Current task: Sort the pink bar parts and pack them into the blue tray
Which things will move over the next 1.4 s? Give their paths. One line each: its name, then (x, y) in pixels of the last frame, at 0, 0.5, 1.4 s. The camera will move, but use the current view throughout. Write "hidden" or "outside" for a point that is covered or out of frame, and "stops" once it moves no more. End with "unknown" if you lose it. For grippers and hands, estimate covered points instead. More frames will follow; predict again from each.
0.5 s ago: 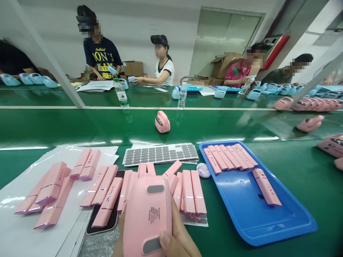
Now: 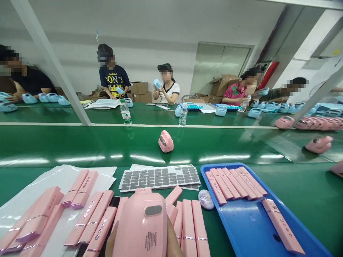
pink rounded device with gray foot pads: (139, 218) (138, 187) (143, 147)

